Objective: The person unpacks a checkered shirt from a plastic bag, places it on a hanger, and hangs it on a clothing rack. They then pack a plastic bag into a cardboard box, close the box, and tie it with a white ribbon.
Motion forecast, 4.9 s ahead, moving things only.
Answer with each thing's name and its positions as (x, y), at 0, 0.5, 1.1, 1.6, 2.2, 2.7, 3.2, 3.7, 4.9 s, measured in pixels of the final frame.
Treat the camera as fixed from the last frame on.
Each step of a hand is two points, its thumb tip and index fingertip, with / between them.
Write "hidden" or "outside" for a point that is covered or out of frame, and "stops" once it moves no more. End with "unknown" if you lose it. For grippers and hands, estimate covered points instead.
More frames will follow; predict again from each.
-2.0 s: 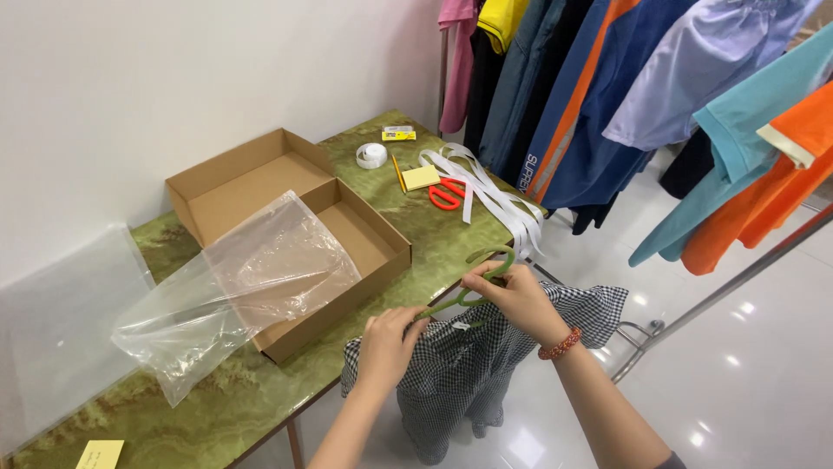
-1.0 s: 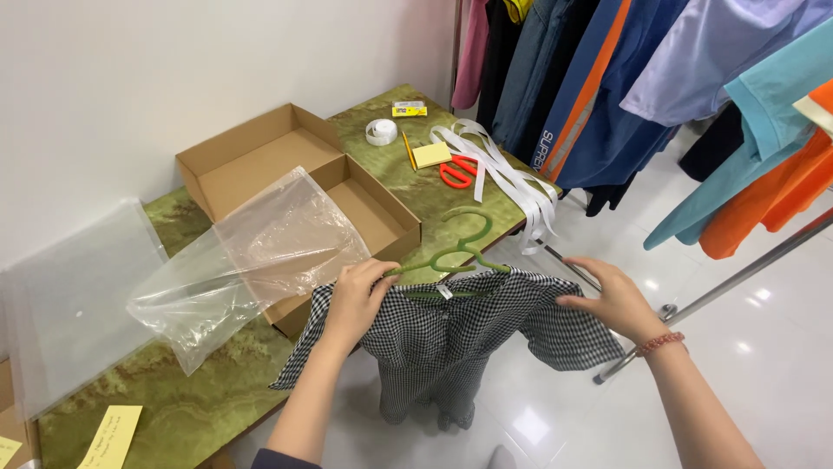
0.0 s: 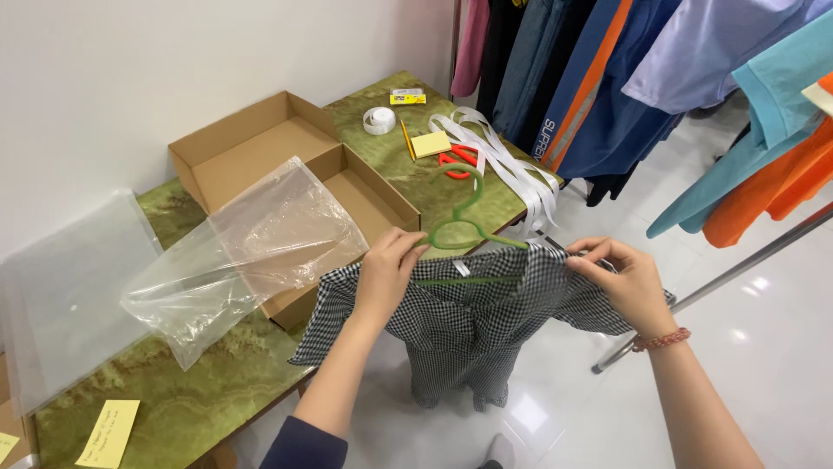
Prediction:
black and white checkered shirt: (469, 315) (447, 314) (529, 355) (584, 359) (690, 290) (695, 193) (734, 105) (820, 33) (742, 56)
green plastic hanger: (459, 234) (452, 238) (547, 247) (555, 221) outside outside outside outside hidden
left hand: (425, 244)/(426, 237) (416, 248)/(418, 240) (510, 242)/(518, 228) (515, 229)/(511, 188) (501, 234)/(506, 214) (564, 172)/(568, 157) (636, 92)/(643, 81) (653, 13)/(666, 5) (585, 144)/(588, 137)
right hand: (570, 263)/(576, 264) (578, 304)/(577, 280) (633, 361)/(602, 345) (630, 307)/(608, 306) outside/(827, 179) (793, 81)/(789, 73) outside outside (653, 54)/(648, 44)

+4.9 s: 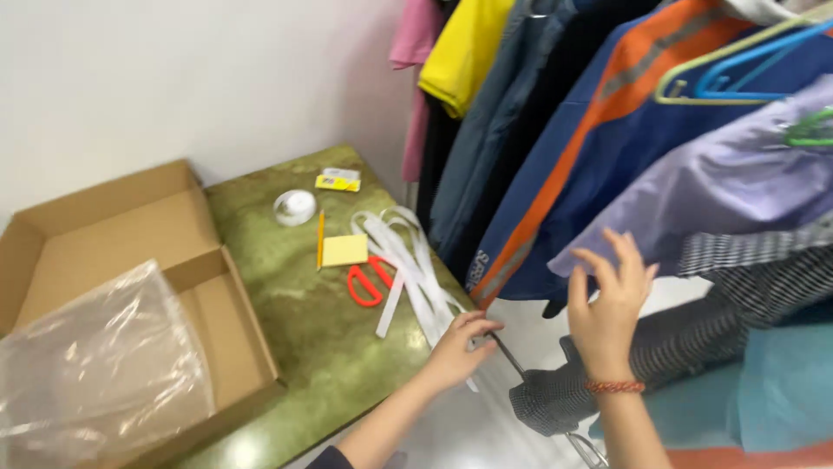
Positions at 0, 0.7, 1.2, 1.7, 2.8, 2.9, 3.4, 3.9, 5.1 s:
clear plastic zip bag: (98, 365) (98, 365) outside outside outside outside outside outside outside
left hand: (493, 343)/(502, 328) outside outside outside outside outside outside outside outside
right hand: (579, 271)/(573, 256) (214, 399)/(205, 380) (156, 390)/(201, 370) (143, 366)/(155, 358) (270, 383)/(273, 371) (274, 384)/(271, 378) (201, 373)/(226, 364) (171, 373)/(154, 371) (44, 393)/(16, 390)

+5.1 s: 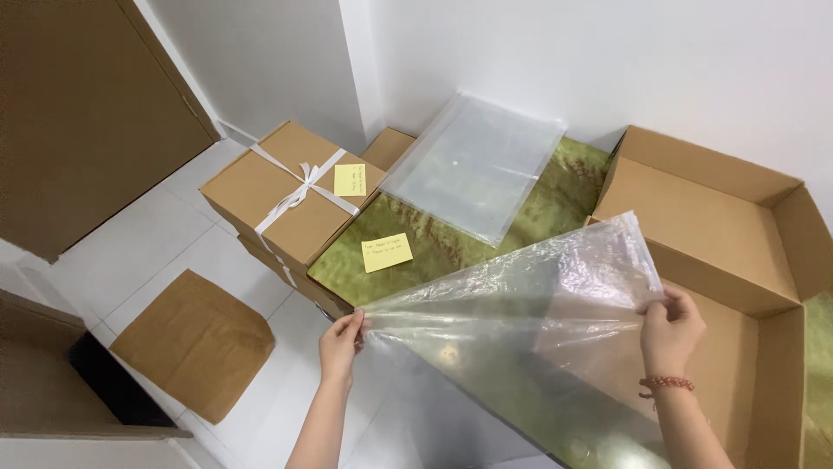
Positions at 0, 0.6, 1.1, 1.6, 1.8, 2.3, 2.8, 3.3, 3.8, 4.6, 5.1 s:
clear plastic zip bag: (547, 332) (527, 369) (501, 386) (474, 356) (475, 357) (467, 354) (444, 313) (449, 321) (457, 324) (495, 261) (483, 150)
left hand: (361, 312)/(365, 316) (464, 274)/(464, 265) (464, 283)/(468, 279) (461, 265)/(461, 267) (465, 266)/(463, 270) (477, 263)/(475, 265) (362, 220)/(365, 220) (373, 232)/(375, 232) (414, 261)/(401, 218) (519, 180)/(521, 179) (517, 60)/(523, 58)
right hand: (655, 310)/(647, 291) (550, 296)/(538, 305) (466, 283)/(463, 281) (468, 273)/(472, 279) (474, 275)/(478, 282) (480, 269)/(479, 273) (525, 300)/(527, 300) (547, 309)/(556, 307) (523, 284)/(518, 274) (550, 251)/(543, 245) (535, 195)/(530, 197)

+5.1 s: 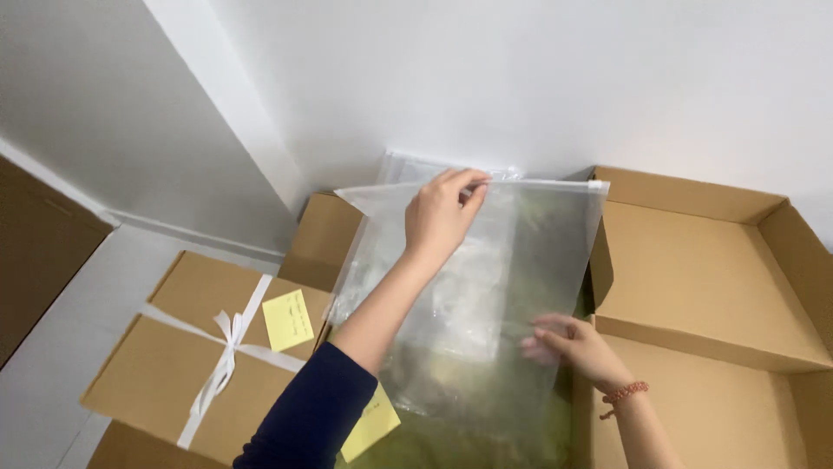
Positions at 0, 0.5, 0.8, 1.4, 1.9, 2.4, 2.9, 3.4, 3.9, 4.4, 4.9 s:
clear plastic zip bag: (462, 300) (432, 256) (440, 258) (442, 260) (439, 256) (434, 265) (446, 265) (440, 257) (447, 259) (448, 260) (454, 265)
left hand: (481, 190)/(488, 184) (376, 227)/(371, 204) (364, 254)/(342, 244) (362, 254)/(350, 239) (365, 248)/(356, 243) (350, 248)/(351, 248) (374, 245)/(378, 243) (367, 240)/(368, 241) (375, 241)/(375, 234) (392, 246)/(384, 237) (386, 253)/(379, 244)
right hand: (539, 332)/(530, 325) (481, 256)/(485, 262) (481, 257)/(496, 256) (509, 273)/(517, 261) (493, 263)/(500, 251) (490, 276)/(500, 268) (508, 274)/(509, 275) (491, 258)/(490, 253) (496, 270)/(509, 268) (492, 284)/(509, 281) (506, 287)/(514, 287)

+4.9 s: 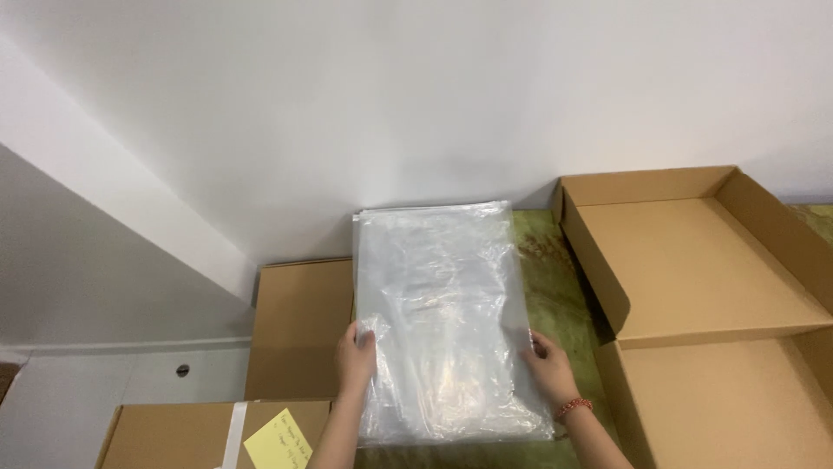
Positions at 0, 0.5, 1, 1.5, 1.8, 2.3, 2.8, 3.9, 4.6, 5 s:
brown cardboard box with hinged lid: (709, 328) (709, 328) (629, 325) (615, 322) (612, 334) (616, 336) (637, 343) (714, 409) (656, 326) (632, 312)
left hand: (370, 333)/(358, 322) (474, 350)/(486, 341) (637, 330)/(634, 321) (686, 338)/(642, 320) (668, 346)/(639, 329) (621, 359)/(594, 359) (699, 388)/(647, 379) outside outside outside/(672, 466)
right hand: (518, 342)/(522, 334) (597, 349)/(582, 324) outside outside outside/(830, 267) outside outside outside outside outside

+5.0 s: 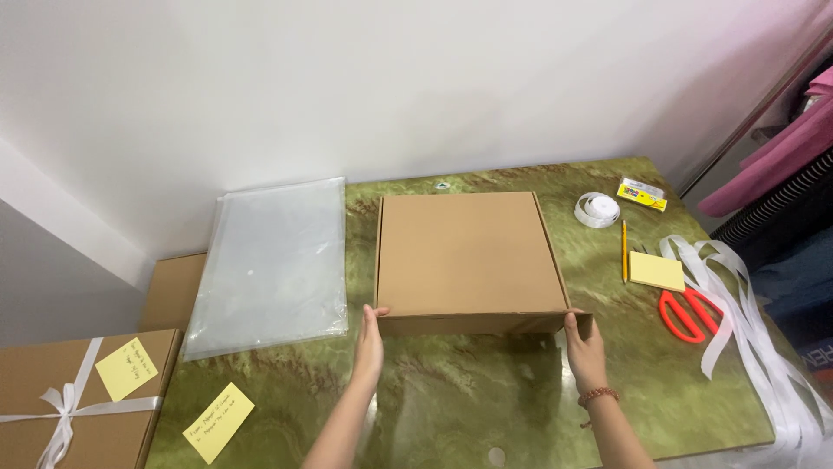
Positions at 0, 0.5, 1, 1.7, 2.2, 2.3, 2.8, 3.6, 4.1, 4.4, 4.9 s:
brown cardboard box with hinged lid: (471, 263) (478, 250) (491, 234) (488, 182) (486, 164) (488, 166) (503, 184) (522, 228) (522, 239) (506, 239) (516, 249)
left hand: (364, 309)/(390, 312) (347, 282)/(355, 267) (338, 231)/(330, 221) (387, 159)/(369, 150) (376, 137)/(376, 131) (372, 136)/(373, 134) (371, 165)/(368, 153) (366, 210)/(368, 189) (363, 210)/(382, 197) (378, 225)/(376, 209) (378, 252)/(363, 221)
right hand: (570, 312)/(564, 313) (599, 277)/(578, 270) (606, 219)/(613, 202) (578, 149)/(594, 126) (587, 115)/(575, 118) (591, 114)/(585, 124) (639, 112)/(615, 132) (685, 174)/(630, 167) (676, 176)/(629, 167) (621, 203)/(614, 192) (641, 231)/(642, 198)

